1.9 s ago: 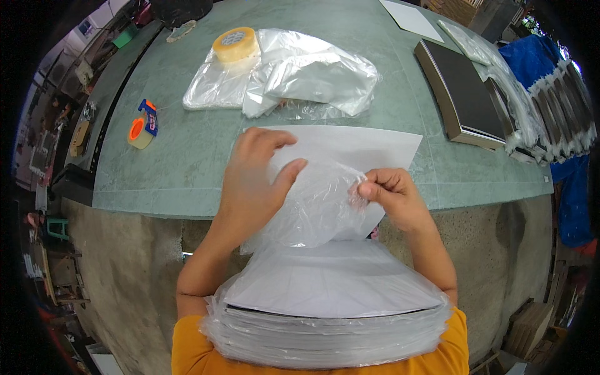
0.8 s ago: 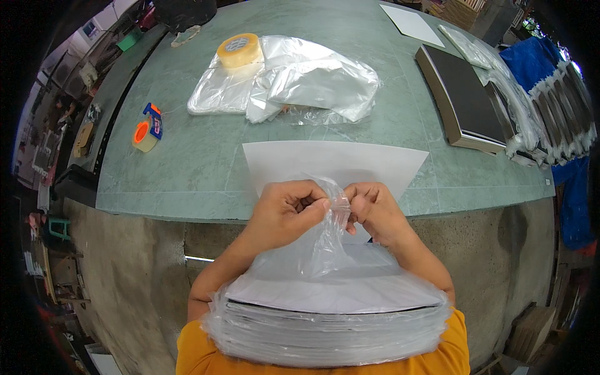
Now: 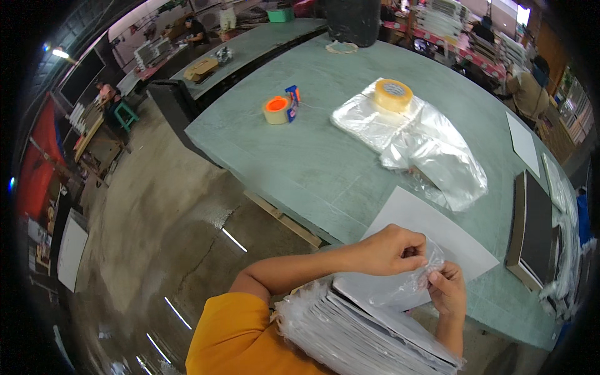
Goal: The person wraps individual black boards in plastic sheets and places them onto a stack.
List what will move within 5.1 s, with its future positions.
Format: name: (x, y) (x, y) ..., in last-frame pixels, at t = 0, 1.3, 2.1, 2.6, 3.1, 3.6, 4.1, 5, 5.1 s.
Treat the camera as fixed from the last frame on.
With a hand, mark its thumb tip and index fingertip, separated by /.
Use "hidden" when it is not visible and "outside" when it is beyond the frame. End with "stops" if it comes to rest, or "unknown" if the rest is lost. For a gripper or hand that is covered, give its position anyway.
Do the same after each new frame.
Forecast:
stack of plastic-wrapped boards: (361, 330) (361, 330) (361, 330) (361, 330) (361, 330) (345, 321) (353, 335) (433, 264) (498, 225)
white-faced board: (424, 244) (424, 244) (424, 244) (424, 244) (406, 272) hidden hidden hidden hidden
clear plastic sleeve: (412, 277) (431, 271) (410, 300) (455, 275) (426, 257) hidden hidden hidden hidden
left hand: (423, 263)/(415, 259) (424, 273)/(417, 264) (382, 304)/(375, 298) (368, 256)/(359, 252) (353, 210)/(367, 204) (333, 264)/(334, 266) (358, 294)/(367, 300) (387, 253)/(380, 222) (442, 206)/(434, 185)
right hand: (433, 274)/(430, 272) (484, 262)/(476, 254) (411, 329)/(421, 324) (500, 287)/(507, 279) (476, 304)/(481, 290) (393, 310)/(398, 312) (379, 322)/(374, 311) (447, 310)/(471, 304) (505, 299)/(516, 294)

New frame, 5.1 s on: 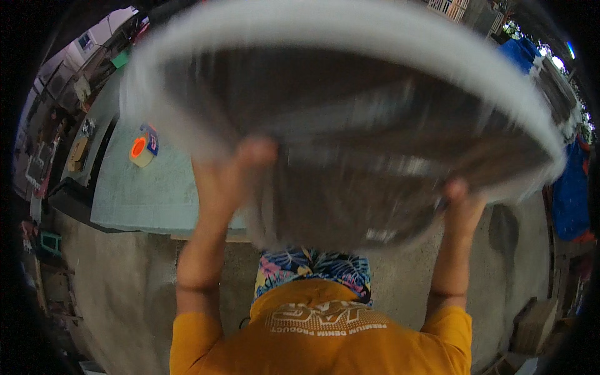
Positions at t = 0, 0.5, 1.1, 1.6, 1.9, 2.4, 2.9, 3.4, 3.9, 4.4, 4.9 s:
stack of plastic-wrapped boards: (342, 127) (378, 98) (350, 88) (334, 90) (328, 79) (417, 77) (506, 94) (492, 123) (493, 103) (489, 107) (489, 107)
left hand: (271, 149)/(255, 135) (284, 40)/(281, 43) (287, 175)/(282, 160) (284, 169)/(278, 158) (283, 168)/(276, 156) (327, 145)/(329, 123) (463, 60)/(456, 56) (424, 98)/(419, 97) (375, 116)/(368, 124) (307, 164)/(296, 170) (289, 206)/(286, 189)
right hand: (429, 183)/(442, 171) (444, 87)/(456, 73) (414, 108)/(433, 96) (377, 145)/(392, 118) (380, 141)/(387, 121) (455, 119)/(454, 112) (525, 122)/(517, 119) (517, 133)/(510, 135) (513, 115)/(512, 115) (439, 200)/(442, 210) (341, 252)/(343, 248)

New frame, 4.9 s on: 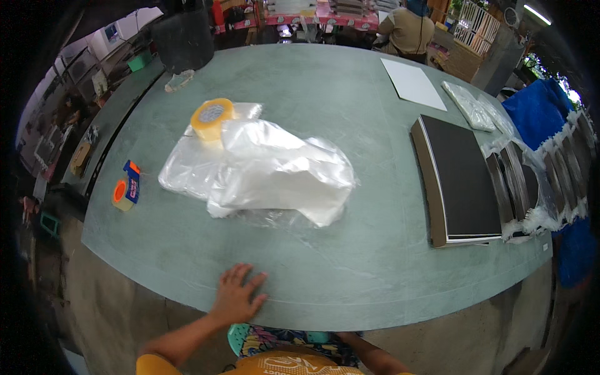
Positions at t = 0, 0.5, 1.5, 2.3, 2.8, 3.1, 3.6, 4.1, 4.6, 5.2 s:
stack of black boards: (459, 180) (459, 180) (459, 180) (459, 180) (459, 180) (459, 180) (458, 176) (458, 195) (431, 271) (346, 312)
left hand: (261, 297)/(260, 279) (248, 289)/(243, 269) (249, 287)/(245, 268) (265, 303)/(268, 286) (257, 319)/(267, 307) (256, 318)/(264, 305) (255, 317)/(262, 305) (259, 315)/(264, 303) (416, 215)/(406, 195) (263, 323)/(256, 290)
right hand: (327, 318)/(330, 313) (319, 329)/(319, 326) (328, 334)/(326, 332) (414, 313)/(414, 312) (456, 234)/(472, 224) (436, 238)/(459, 206) (446, 235)/(459, 201) (448, 264)/(459, 241) (440, 339)/(453, 333) (411, 341)/(418, 321)

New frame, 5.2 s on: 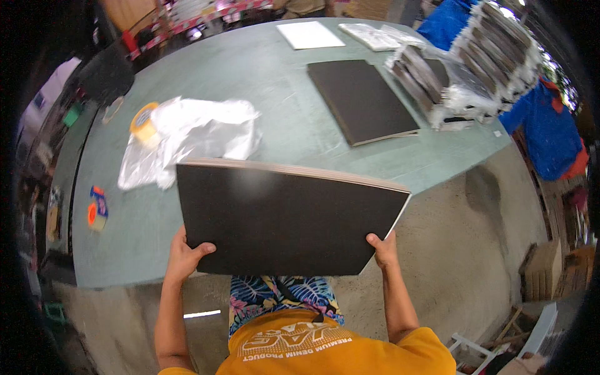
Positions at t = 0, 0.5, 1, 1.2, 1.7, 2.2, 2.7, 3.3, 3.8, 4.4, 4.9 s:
stack of black boards: (289, 220) (258, 278) (244, 279) (240, 275) (222, 278) stops
left hand: (217, 246)/(206, 223) (204, 287)/(175, 249) (179, 284)/(168, 257) (179, 280)/(184, 265) (183, 289)/(169, 277) (183, 292)/(172, 284) (184, 294)/(168, 285) (182, 295)/(171, 281) (181, 295)/(171, 281) (182, 295)/(172, 285) (185, 295)/(171, 279)
right hand: (371, 235)/(375, 220) (350, 276)/(347, 230) (338, 264)/(345, 244) (306, 268)/(312, 246) (179, 279)/(179, 264) (181, 277)/(184, 267) (185, 282)/(180, 267) (180, 276)/(183, 266) (181, 276)/(184, 266) (181, 277)/(184, 266) (178, 272)/(183, 267)

